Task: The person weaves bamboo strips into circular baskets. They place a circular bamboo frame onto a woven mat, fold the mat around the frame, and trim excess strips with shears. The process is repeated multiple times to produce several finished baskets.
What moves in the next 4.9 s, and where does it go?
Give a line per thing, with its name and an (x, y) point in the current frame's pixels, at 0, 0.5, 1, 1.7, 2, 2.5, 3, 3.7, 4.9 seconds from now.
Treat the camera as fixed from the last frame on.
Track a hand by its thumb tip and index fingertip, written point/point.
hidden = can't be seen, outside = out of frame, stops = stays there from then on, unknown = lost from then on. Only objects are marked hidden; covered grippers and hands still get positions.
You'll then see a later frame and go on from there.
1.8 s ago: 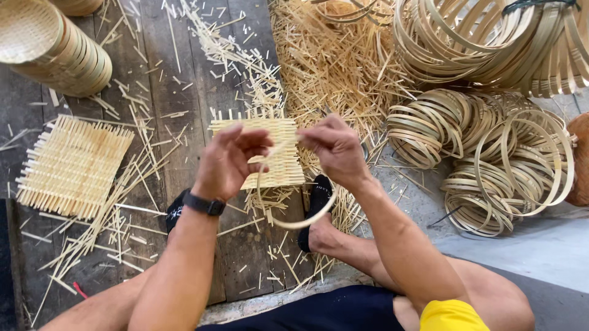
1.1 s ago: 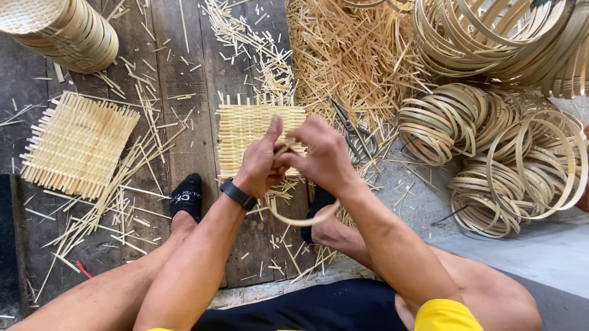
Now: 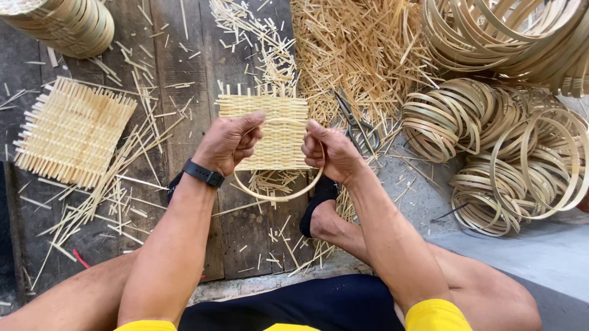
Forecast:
thin bamboo ring: (279, 160) (262, 130) (258, 143) (259, 143) (258, 145) (258, 145) (263, 143) (261, 151) (257, 148)
woven bamboo mat: (264, 131) (264, 131) (264, 131) (264, 131) (264, 131) (264, 131) (263, 131) (259, 144) (262, 136)
metal shears: (356, 124) (356, 124) (356, 124) (356, 124) (356, 124) (356, 124) (356, 124) (356, 124) (345, 148)
left hand: (257, 115)/(253, 129) (224, 106)/(230, 113) (231, 137)/(226, 130) (229, 138)/(224, 137) (228, 140)/(223, 138) (230, 142)/(225, 140) (254, 116)/(256, 112) (257, 114)/(253, 122) (278, 156)/(241, 129)
right hand: (313, 118)/(319, 139) (294, 120)/(293, 118) (287, 132)/(290, 125) (289, 137)/(291, 132) (287, 136)/(289, 130) (287, 139)/(290, 131) (251, 168)/(243, 132) (266, 117)/(269, 124) (346, 170)/(356, 158)

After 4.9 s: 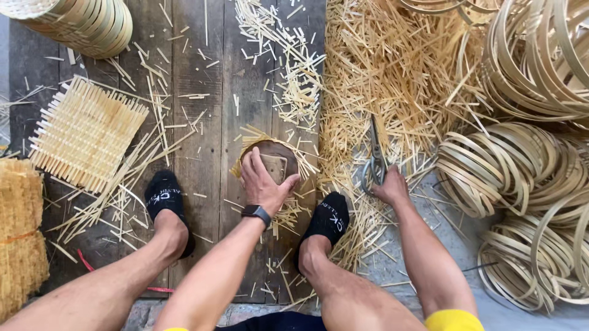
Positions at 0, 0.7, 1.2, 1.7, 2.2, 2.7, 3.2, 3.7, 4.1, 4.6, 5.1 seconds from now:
thin bamboo ring: (271, 167) (274, 161) (272, 166) (276, 168) (275, 162) (277, 164) (279, 166) (284, 166) stops
round wooden mold with block handle: (271, 167) (276, 161) (273, 165) (278, 168) (276, 164) (278, 165) (280, 167) (285, 168) stops
metal shears: (376, 158) (324, 161) (333, 157) (330, 155) (328, 165) (329, 166) (346, 163) (360, 157) (359, 179) (350, 183) (352, 183)
left hand: (293, 177)/(255, 147) (293, 178)/(267, 140) (288, 184)/(269, 140) (296, 186)/(272, 145) (299, 177)/(263, 150) (298, 180)/(270, 149) (296, 183)/(276, 149) (287, 189)/(293, 154) (348, 184)/(331, 158) (298, 188)/(272, 152) (291, 190)/(278, 151)
right hand: (374, 184)/(388, 172) (330, 172)/(346, 167) (342, 167)/(356, 166) (334, 161)/(347, 158) (337, 177)/(350, 170) (334, 182)/(353, 163) (352, 174)/(371, 168) (364, 172)/(375, 174) (351, 196)/(359, 193) (352, 198)/(372, 186) (353, 197)/(375, 185)

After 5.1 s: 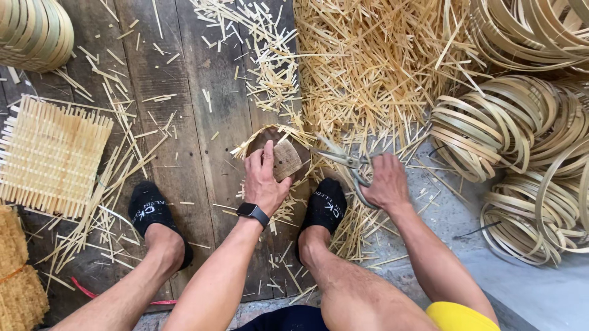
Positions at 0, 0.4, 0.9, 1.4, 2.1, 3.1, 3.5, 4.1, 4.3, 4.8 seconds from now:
thin bamboo ring: (278, 156) (281, 158) (280, 162) (277, 162) (272, 161) (269, 163) (267, 161) (275, 168) (281, 171) (280, 166)
woven bamboo mat: (276, 154) (280, 156) (279, 161) (276, 161) (272, 161) (269, 163) (267, 161) (275, 168) (281, 171) (280, 166)
round wooden mold with block handle: (281, 158) (284, 160) (282, 164) (279, 163) (274, 162) (270, 164) (269, 163) (275, 171) (281, 175) (279, 168)
metal shears: (352, 163) (330, 151) (328, 149) (334, 149) (321, 148) (314, 145) (314, 145) (372, 136) stops
left hand: (288, 178)/(269, 139) (285, 183)/(279, 142) (272, 188)/(283, 144) (279, 188)/(289, 154) (281, 182)/(262, 139) (286, 182)/(284, 148) (279, 192)/(288, 156) (267, 144)/(264, 136) (281, 144)/(279, 136) (246, 152)/(244, 152)
right hand: (354, 177)/(375, 161) (343, 163)/(355, 156) (346, 156)/(354, 146) (349, 155)/(355, 143) (333, 157)/(345, 141) (339, 150)/(347, 145) (334, 155)/(344, 146) (334, 177)/(344, 180) (302, 162)/(305, 153) (303, 169)/(307, 165)

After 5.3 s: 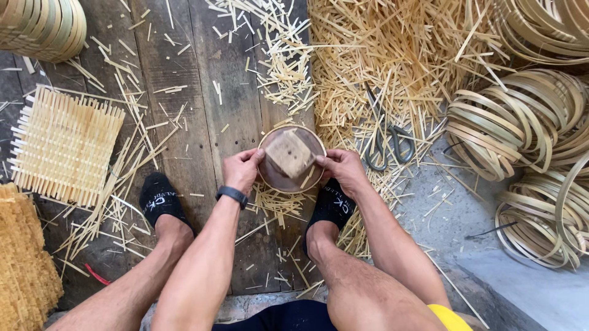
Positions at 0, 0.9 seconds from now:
left hand: (262, 152)/(260, 149) (278, 144)/(274, 133)
right hand: (317, 158)/(317, 155) (288, 165)/(310, 143)

